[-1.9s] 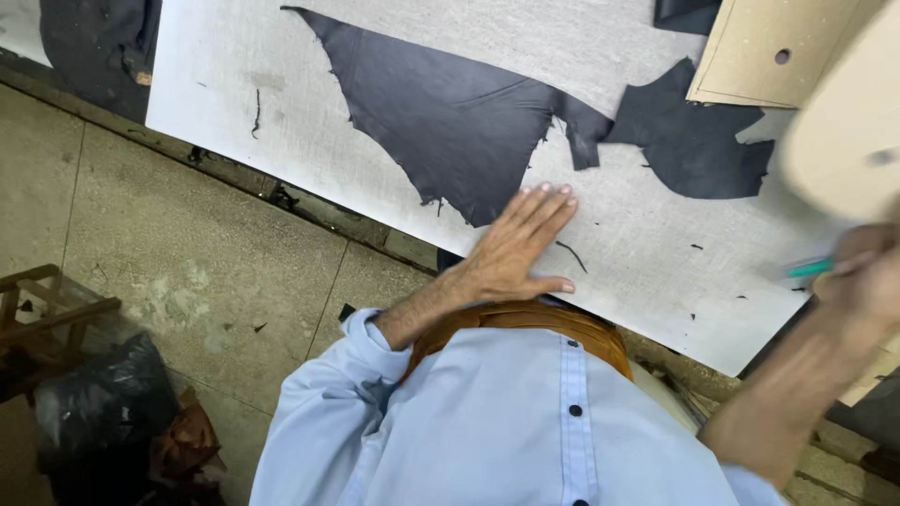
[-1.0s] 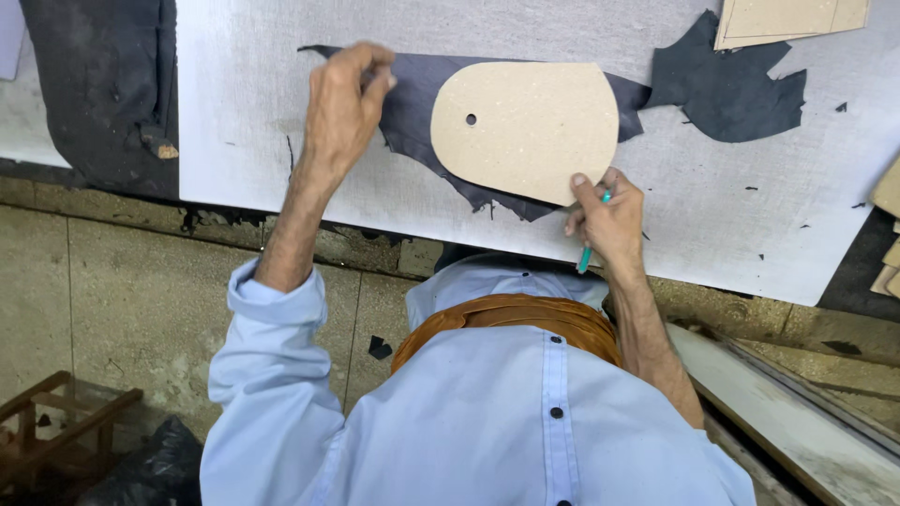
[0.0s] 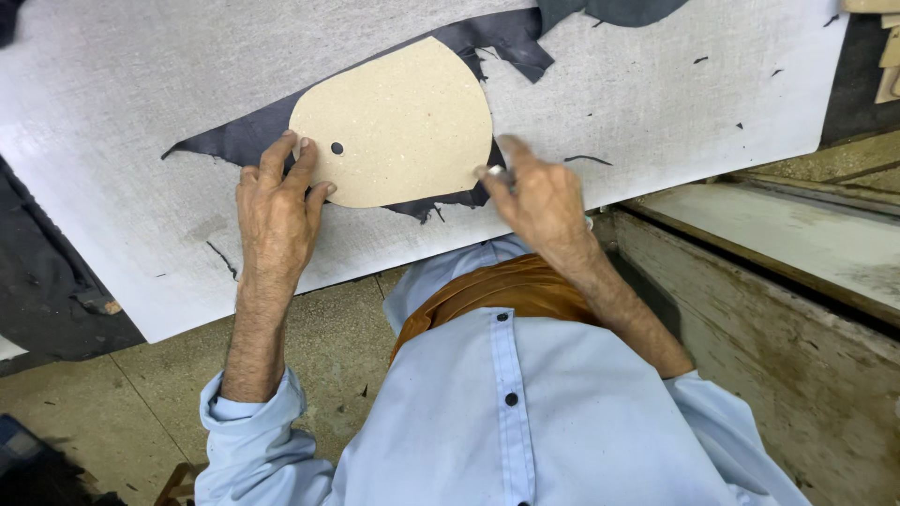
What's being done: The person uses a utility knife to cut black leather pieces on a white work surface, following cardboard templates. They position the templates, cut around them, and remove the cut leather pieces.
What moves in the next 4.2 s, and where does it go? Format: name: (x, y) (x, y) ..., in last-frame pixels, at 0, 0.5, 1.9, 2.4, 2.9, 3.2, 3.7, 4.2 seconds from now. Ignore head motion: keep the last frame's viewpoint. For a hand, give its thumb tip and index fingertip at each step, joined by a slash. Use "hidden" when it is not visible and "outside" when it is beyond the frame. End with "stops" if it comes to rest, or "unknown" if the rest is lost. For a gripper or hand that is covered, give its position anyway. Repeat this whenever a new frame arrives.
teal utility knife: (498, 173) (524, 177) (451, 134) (464, 123) (463, 123) (463, 120) (521, 155) (546, 168)
large black leather piece: (274, 126) (274, 126) (269, 147) (272, 148) (271, 146) stops
left hand: (330, 192)/(308, 151) (315, 178)/(301, 141) (318, 197)/(312, 206) (328, 199)/(302, 191) (322, 204)/(302, 176) (315, 193)/(301, 166) (334, 177)/(315, 109) (335, 184)/(317, 112)
right hand: (491, 167)/(506, 143) (491, 173)/(496, 135) (382, 142)/(356, 126) (390, 135)/(355, 123) (367, 171)/(356, 130) (365, 168)/(353, 127) (446, 160)/(459, 112) (483, 169)/(487, 116)

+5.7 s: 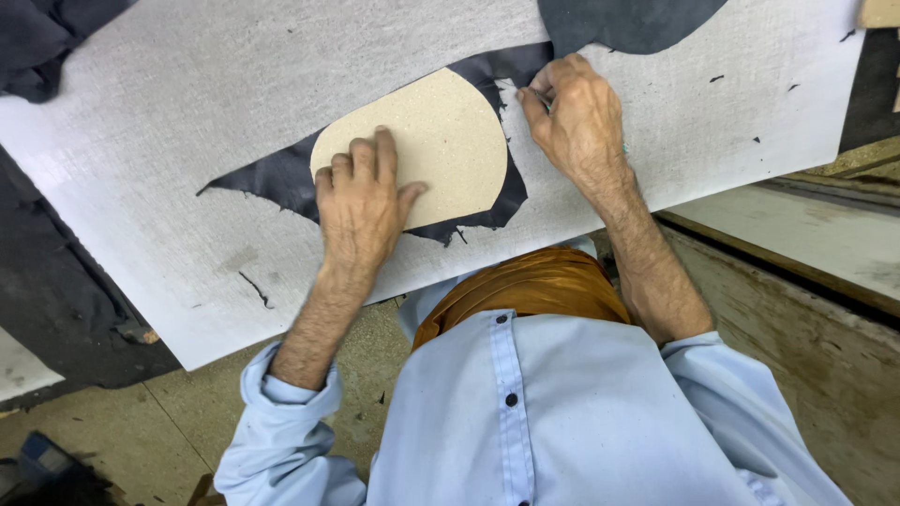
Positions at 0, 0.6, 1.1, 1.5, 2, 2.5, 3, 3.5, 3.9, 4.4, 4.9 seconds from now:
teal utility knife: (543, 97) (512, 109) (525, 113) (526, 169) (549, 227) (550, 231) (553, 231) (547, 229) stops
left hand: (411, 187)/(380, 147) (445, 171)/(404, 121) (457, 186)/(422, 119) (457, 181)/(423, 117) (460, 187)/(427, 115) (460, 186)/(428, 117) (456, 187)/(423, 116) (384, 181)/(357, 120) (362, 179)/(349, 132) (362, 184)/(351, 139) (362, 186)/(351, 143)
right hand: (529, 97)/(544, 92) (492, 102)/(506, 95) (522, 106)/(522, 100) (509, 158)/(514, 134) (499, 213)/(509, 178) (501, 211)/(511, 178) (500, 211)/(510, 178) (504, 207)/(513, 176) stops

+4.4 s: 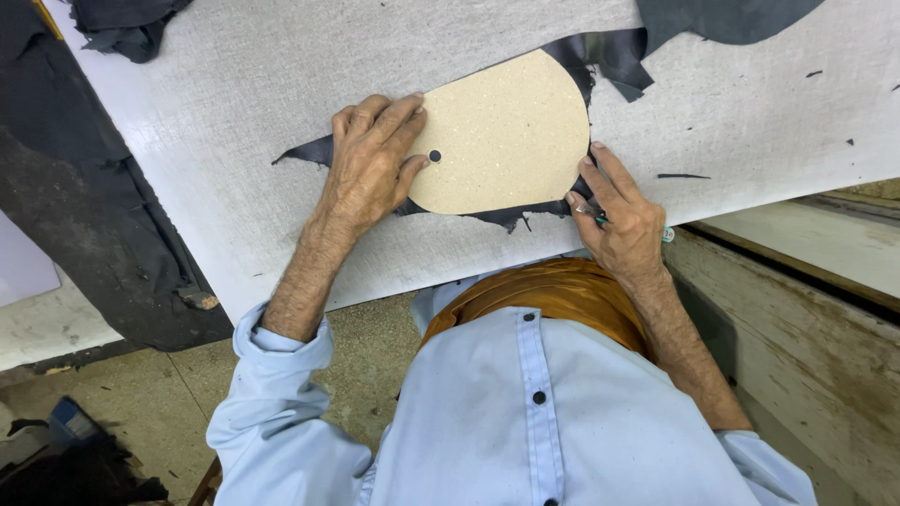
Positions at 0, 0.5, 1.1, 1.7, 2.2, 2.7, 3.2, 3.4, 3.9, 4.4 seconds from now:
rounded cardboard template with hole: (495, 136) (496, 137) (496, 131) (494, 132) (498, 131) (515, 135) (497, 142) (494, 138) (504, 140) (505, 149)
teal utility knife: (607, 219) (604, 223) (611, 224) (709, 179) (541, 205) (556, 213) (733, 196) (642, 169) (552, 56) (589, 80)
left hand: (425, 166)/(421, 119) (425, 168)/(420, 123) (481, 177)/(489, 125) (450, 145)/(510, 92) (466, 177)/(527, 91) (482, 136)/(538, 91) (470, 167)/(522, 105) (472, 171)/(523, 104) (473, 166)/(537, 94) (471, 167)/(536, 100)
right hand: (570, 199)/(586, 166) (571, 200)/(583, 168) (567, 201)/(580, 168) (709, 194)/(710, 168) (506, 219)/(495, 209) (475, 226)/(469, 212) (631, 194)/(622, 187) (634, 175)/(640, 167) (566, 66)/(566, 50) (599, 94)/(587, 81)

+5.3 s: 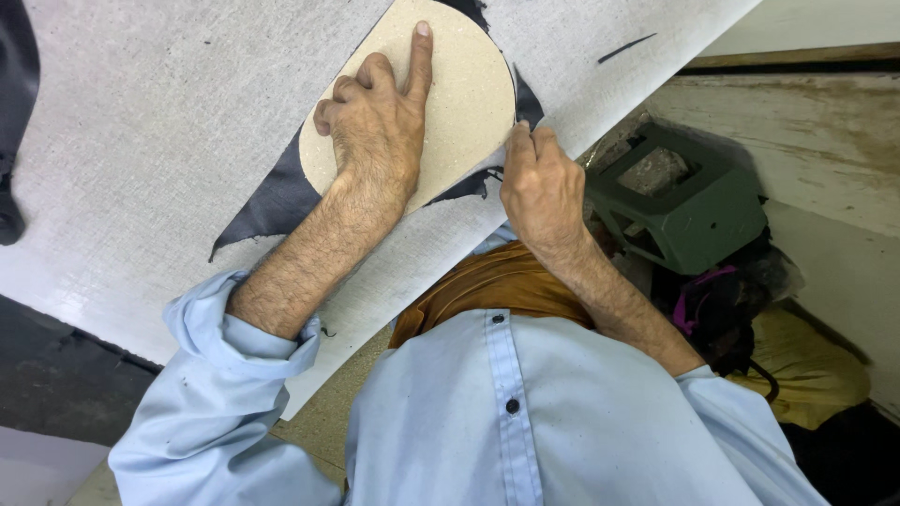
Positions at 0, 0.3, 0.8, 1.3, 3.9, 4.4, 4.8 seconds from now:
teal utility knife: hidden hidden (547, 159) (377, 177) hidden (504, 212) (619, 146)
thin ragged black leather strip: (481, 181) (508, 187) (524, 159) stops
left hand: (386, 153)/(417, 37) (385, 166)/(412, 37) (395, 117)/(429, 14) (410, 73)/outside unknown
right hand: (525, 144)/(525, 125) (518, 208)/(519, 192) (546, 170)/(545, 148) (367, 184)/(364, 161) (405, 226)/(391, 212) (421, 224)/(413, 210) (508, 172)/(497, 166)

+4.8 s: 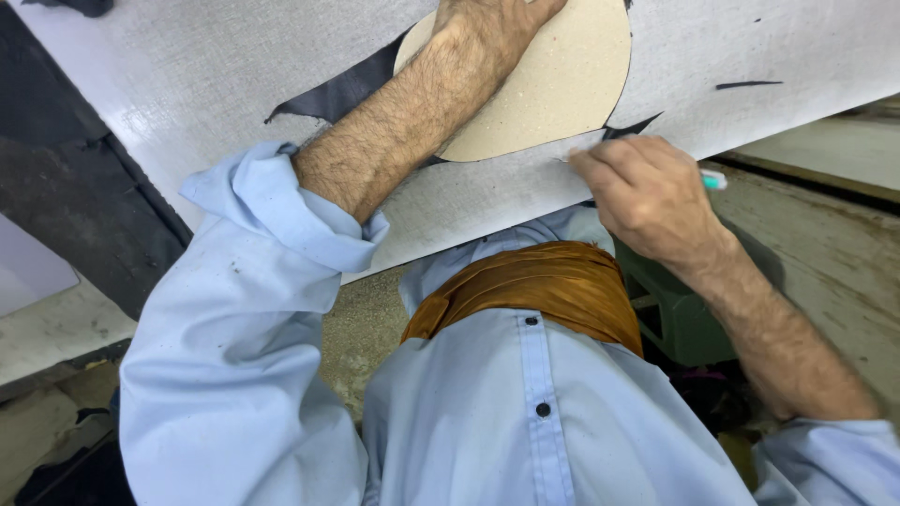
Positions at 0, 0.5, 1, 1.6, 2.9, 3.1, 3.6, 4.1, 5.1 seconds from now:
rounded cardboard template with hole: hidden (510, 55) (510, 55) (510, 55) (490, 55) (469, 44) (570, 44) (527, 91) (527, 91)
teal utility knife: (703, 179) (602, 157) (529, 141) (482, 235) (416, 85) (426, 107) (514, 83) (429, 121) (434, 119)
triangular black leather offcut: hidden (361, 103) (384, 108) (395, 112) (401, 103) (398, 115) (400, 119) stops
right hand: (579, 166)/(573, 155) (602, 171)/(599, 157) (497, 131)/(510, 89) (473, 199)/(469, 183) (408, 132)/(424, 86) (419, 126)/(428, 79) (500, 104)/(520, 57) (421, 133)/(432, 92) (437, 167)/(443, 126)

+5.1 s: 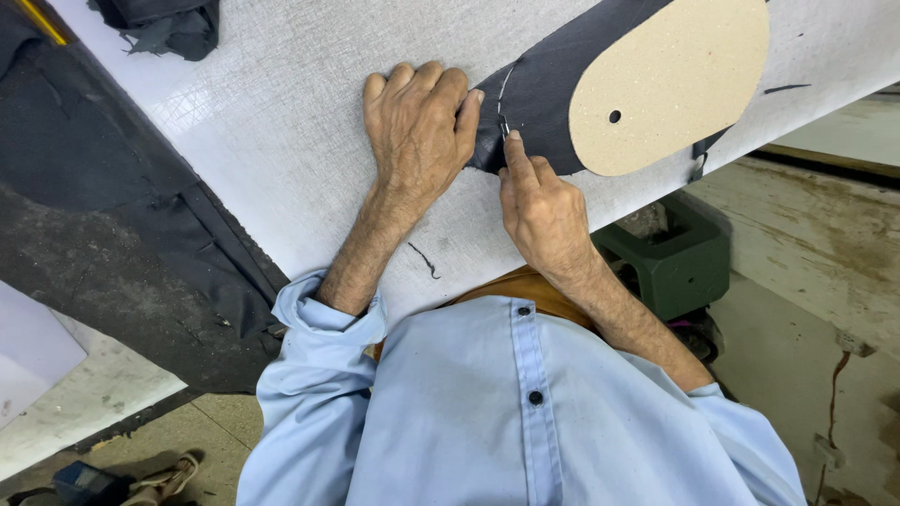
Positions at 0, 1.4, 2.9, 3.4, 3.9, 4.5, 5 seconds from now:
teal utility knife: (505, 132) outside hidden hidden (454, 198) (448, 216) (499, 290)
triangular black leather offcut: (485, 138) (263, 51) hidden hidden hidden hidden hidden
left hand: (479, 90)/(459, 96) (348, 6)/outside (547, 315)/(540, 313) (586, 338)/(586, 334) (670, 314)/(679, 288) (709, 256)/(729, 233) (595, 273)/(591, 287)
right hand: (508, 178)/(516, 139) (541, 13)/outside (512, 72)/(501, 47) (504, 56)/(498, 31) (455, 213)/(438, 203) (458, 221)/(450, 213) (512, 292)/(500, 287)

